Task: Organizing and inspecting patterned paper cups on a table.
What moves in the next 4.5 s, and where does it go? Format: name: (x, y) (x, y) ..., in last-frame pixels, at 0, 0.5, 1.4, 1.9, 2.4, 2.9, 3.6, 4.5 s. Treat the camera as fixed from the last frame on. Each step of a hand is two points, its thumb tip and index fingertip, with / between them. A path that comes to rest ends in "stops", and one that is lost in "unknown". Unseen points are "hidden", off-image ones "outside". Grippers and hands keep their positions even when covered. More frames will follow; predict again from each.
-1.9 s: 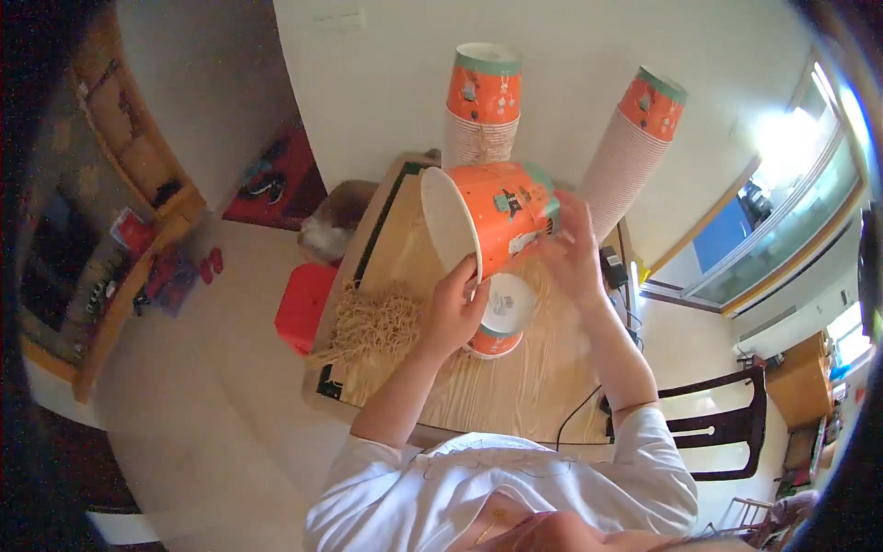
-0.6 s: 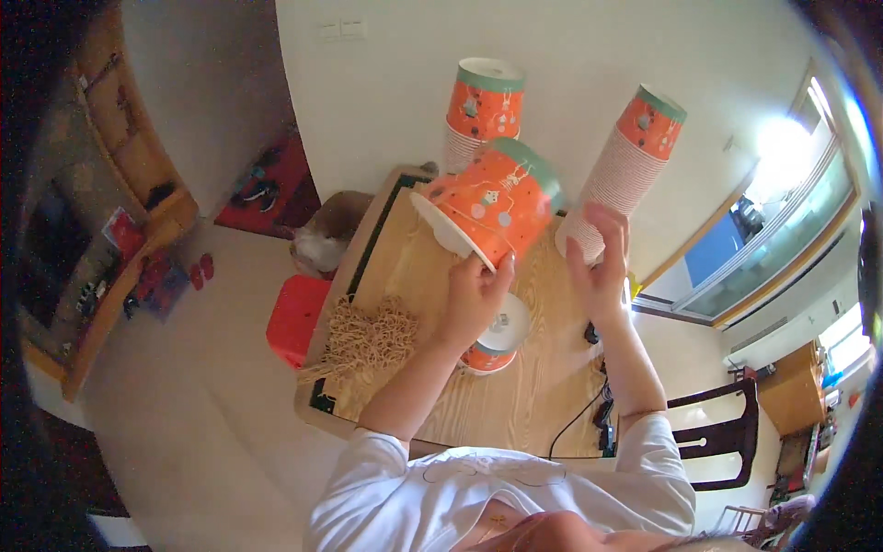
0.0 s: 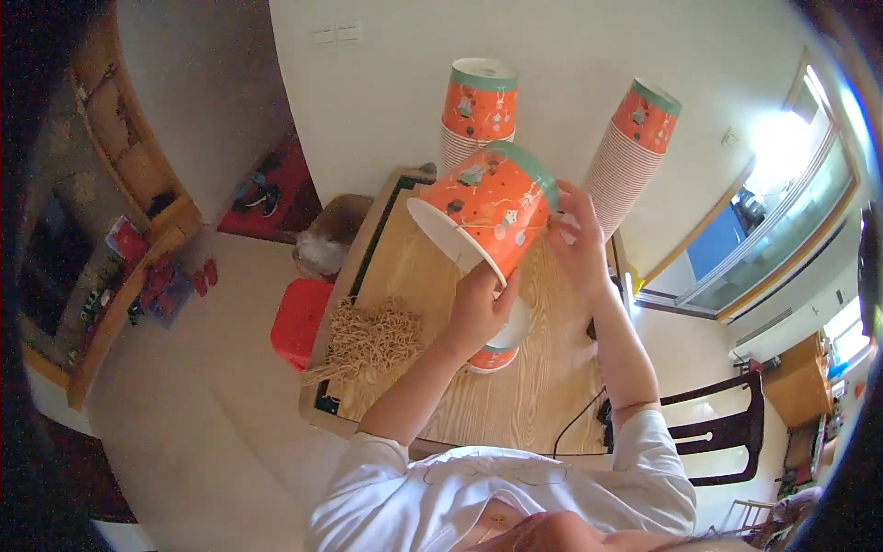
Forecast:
orange patterned paper cup: (487, 210) (548, 89) (487, 77) (480, 95) stops
left hand: (518, 278)/(516, 260) (468, 192)/(463, 180) (465, 156)/(463, 139) (462, 160)/(468, 145) (461, 157)/(468, 145) (463, 155)/(467, 145) (465, 154)/(468, 146) (435, 282)/(437, 268)
right hand: (548, 228)/(563, 187) (624, 114)/(620, 86) (539, 69)/(533, 55) (519, 98)/(518, 87) (504, 150)/(503, 142) (505, 147)/(505, 141) (507, 85)/(505, 73) (519, 227)/(522, 210)

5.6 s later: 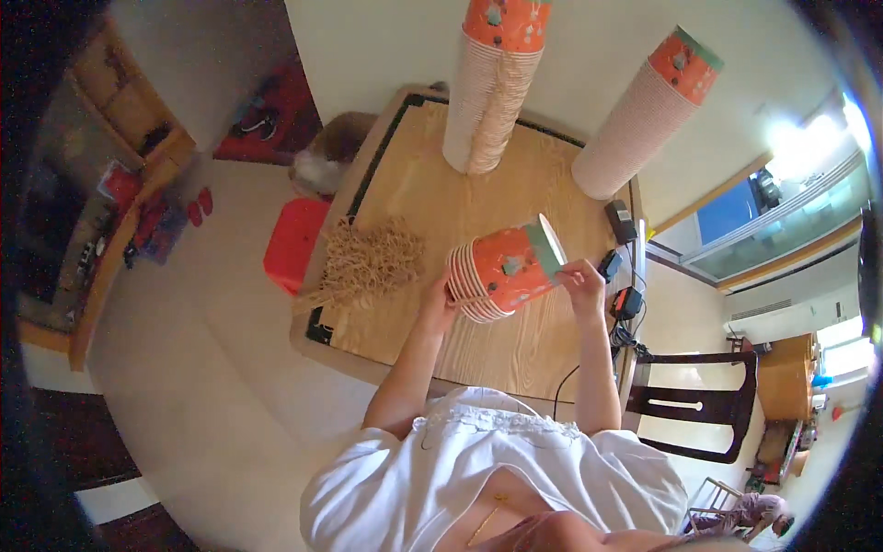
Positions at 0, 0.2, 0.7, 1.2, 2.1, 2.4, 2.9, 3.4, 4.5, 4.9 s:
orange patterned paper cup: hidden (458, 275) (472, 235) (521, 216) (538, 170) (539, 171) (543, 142) outside outside outside
orange patterned paper cup: hidden hidden hidden (441, 253) (457, 264) stops
short stack of orange paper cups: (509, 268) (539, 255) (560, 266) stops
left hand: (442, 271)/(457, 268) (413, 258)/(430, 251) (408, 237)/(419, 233) (402, 245)/(418, 233) (481, 241)/(477, 233) (494, 248)/(493, 239) (515, 228)/(514, 215) (596, 104)/(582, 76) (479, 65)/(484, 49) (480, 58)/(488, 42)
right hand: (557, 276)/(562, 270) (593, 269)/(595, 268) (555, 271)/(560, 256) (568, 230)/(575, 224) (579, 221)/(589, 215) (579, 229)/(588, 224) (594, 200)/(607, 198) (601, 57)/(608, 46) outside outside

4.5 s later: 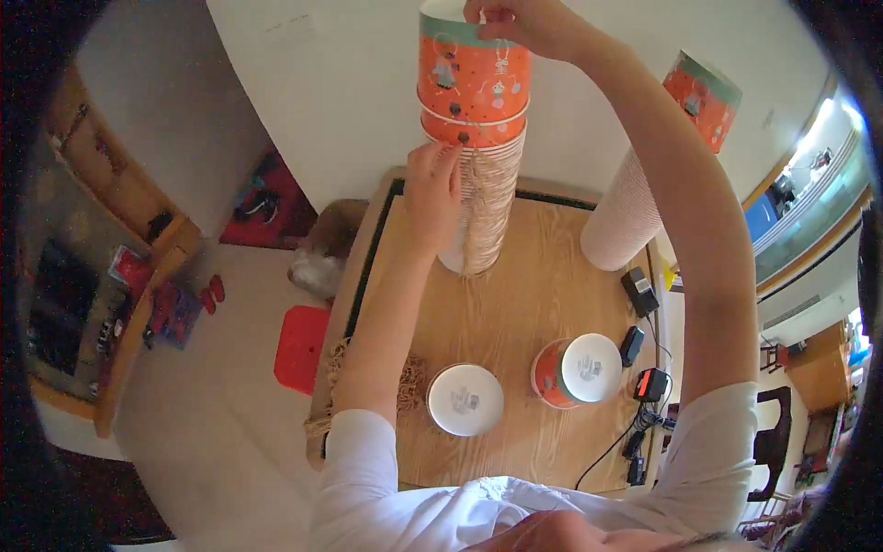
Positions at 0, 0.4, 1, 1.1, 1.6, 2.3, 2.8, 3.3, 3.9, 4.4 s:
orange patterned paper cup: (473, 63) (471, 81) (476, 98) (457, 119) (436, 148) stops
orange patterned paper cup: (465, 399) (465, 399) (465, 399) (465, 399) (468, 407) (510, 402) (531, 390) (532, 379) (517, 412) (510, 401)
orange patterned paper cup: hidden hidden hidden hidden hidden hidden (479, 414) (468, 411) (488, 447) (463, 439)
left hand: (456, 166)/(458, 145) (455, 158)/(461, 136) (455, 165)/(463, 143) (452, 182)/(459, 157) (405, 411)/(406, 406) (445, 397)/(460, 397) (450, 383)/(462, 382) (484, 423)/(489, 400) (458, 414)/(461, 404) (453, 431)/(455, 403)
right hand: (478, 28)/(478, 19) (477, 47)/(477, 36) (480, 54)/(480, 41) (489, 79)/(488, 55) (489, 434)/(489, 427) (549, 432)/(554, 427) (563, 433)/(570, 427) (567, 396)/(575, 394) (556, 425)/(560, 419) (551, 417)/(558, 413)

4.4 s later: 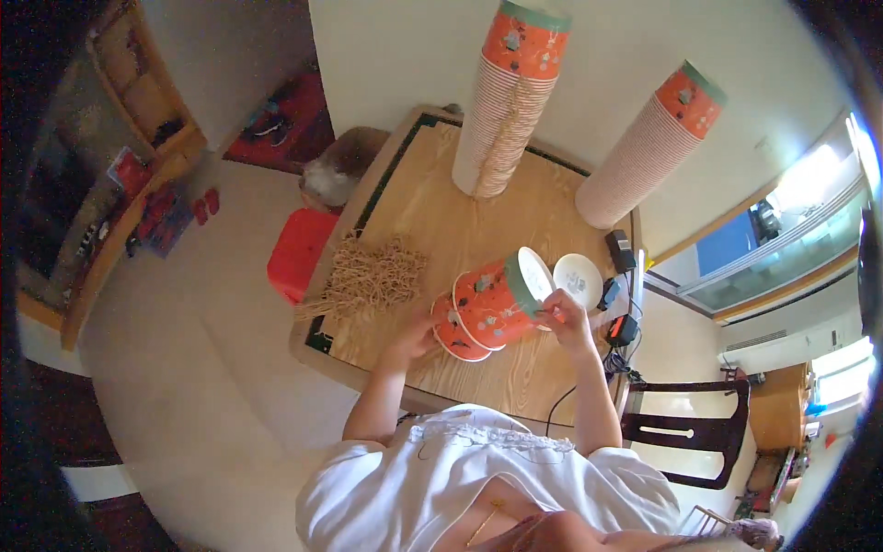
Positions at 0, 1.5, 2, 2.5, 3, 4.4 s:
orange patterned paper cup: (502, 299) (503, 273) (537, 205) (518, 248) (519, 216) (525, 214)
orange patterned paper cup: (454, 331) (433, 296) (449, 313) (470, 335) stops
left hand: (447, 319)/(450, 300) (416, 296)/(419, 281) (397, 306)/(416, 294) (434, 250)/(441, 249) (454, 246)/(441, 237) (477, 257)/(446, 220)
right hand: (539, 315)/(546, 311) (540, 256)/(538, 255) (588, 225)/(589, 222) (593, 258)/(593, 253) (549, 268)/(559, 265) (550, 272)/(561, 270)

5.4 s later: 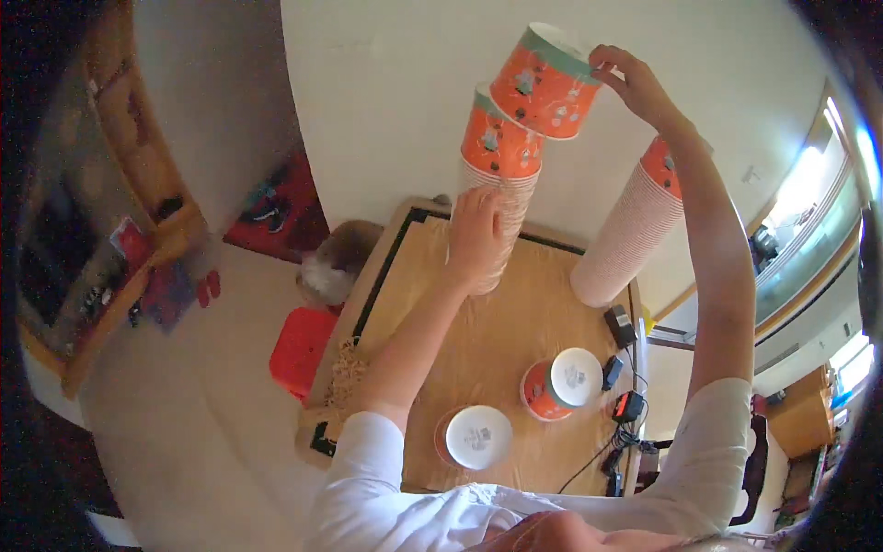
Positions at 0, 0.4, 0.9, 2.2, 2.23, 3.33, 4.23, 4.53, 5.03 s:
orange patterned paper cup: (546, 81) (510, 104) (506, 116) (503, 118) stops
orange patterned paper cup: (472, 437) (472, 437) (472, 437) (472, 437) (472, 437) (472, 437) (474, 400) (520, 369) (566, 362)
left hand: (497, 215)/(498, 194) (479, 185)/(485, 163) (478, 171)/(484, 155) (498, 170)/(499, 160) (498, 170)/(499, 160) (431, 316)/(431, 308) (420, 417)/(419, 413) (436, 402)/(422, 383) (492, 405)/(493, 380)
right hand: (597, 74)/(595, 62) (562, 83)/(559, 77) (541, 88)/(541, 84) (510, 172)/(515, 164) (510, 172)/(515, 164) (501, 390)/(491, 373) (491, 424)/(489, 410) (561, 404)/(569, 399) (608, 400)/(612, 391)

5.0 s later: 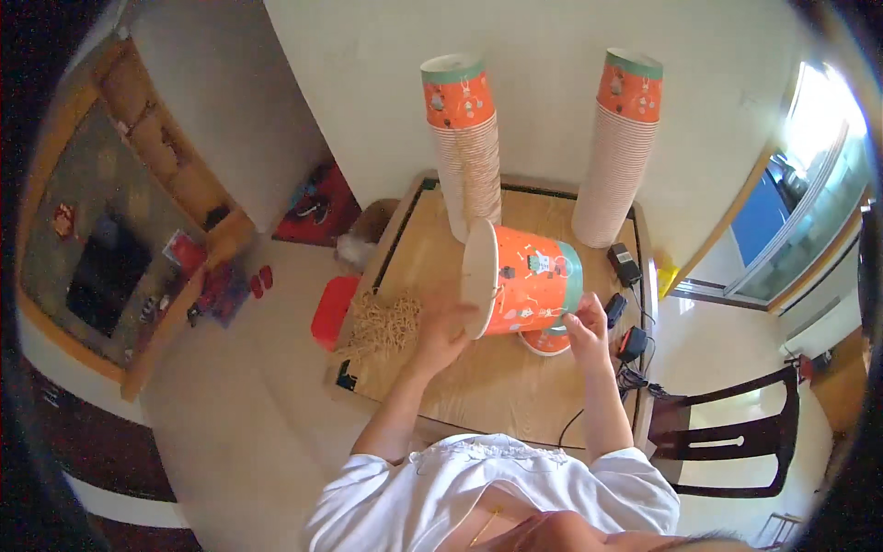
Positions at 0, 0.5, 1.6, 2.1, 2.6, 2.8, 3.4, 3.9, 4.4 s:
orange patterned paper cup: (523, 280) (505, 267) (462, 275) (473, 289) (474, 272) (468, 270) (463, 274) (471, 283) (493, 184)
left hand: (464, 324)/(459, 299) (474, 341)/(475, 330) (463, 304)/(464, 291) (452, 291)/(450, 280) (441, 284)/(454, 278) (438, 287)/(449, 281) (436, 292)/(448, 291) (444, 299)/(446, 298) (450, 256)/(450, 245)
right hand: (566, 316)/(572, 308) (533, 323)/(543, 322) (496, 298)/(500, 290) (515, 284)/(522, 269) (471, 312)/(476, 300) (478, 303)/(479, 298) (473, 308)/(477, 296) (500, 294)/(504, 285) (539, 206)/(539, 193)

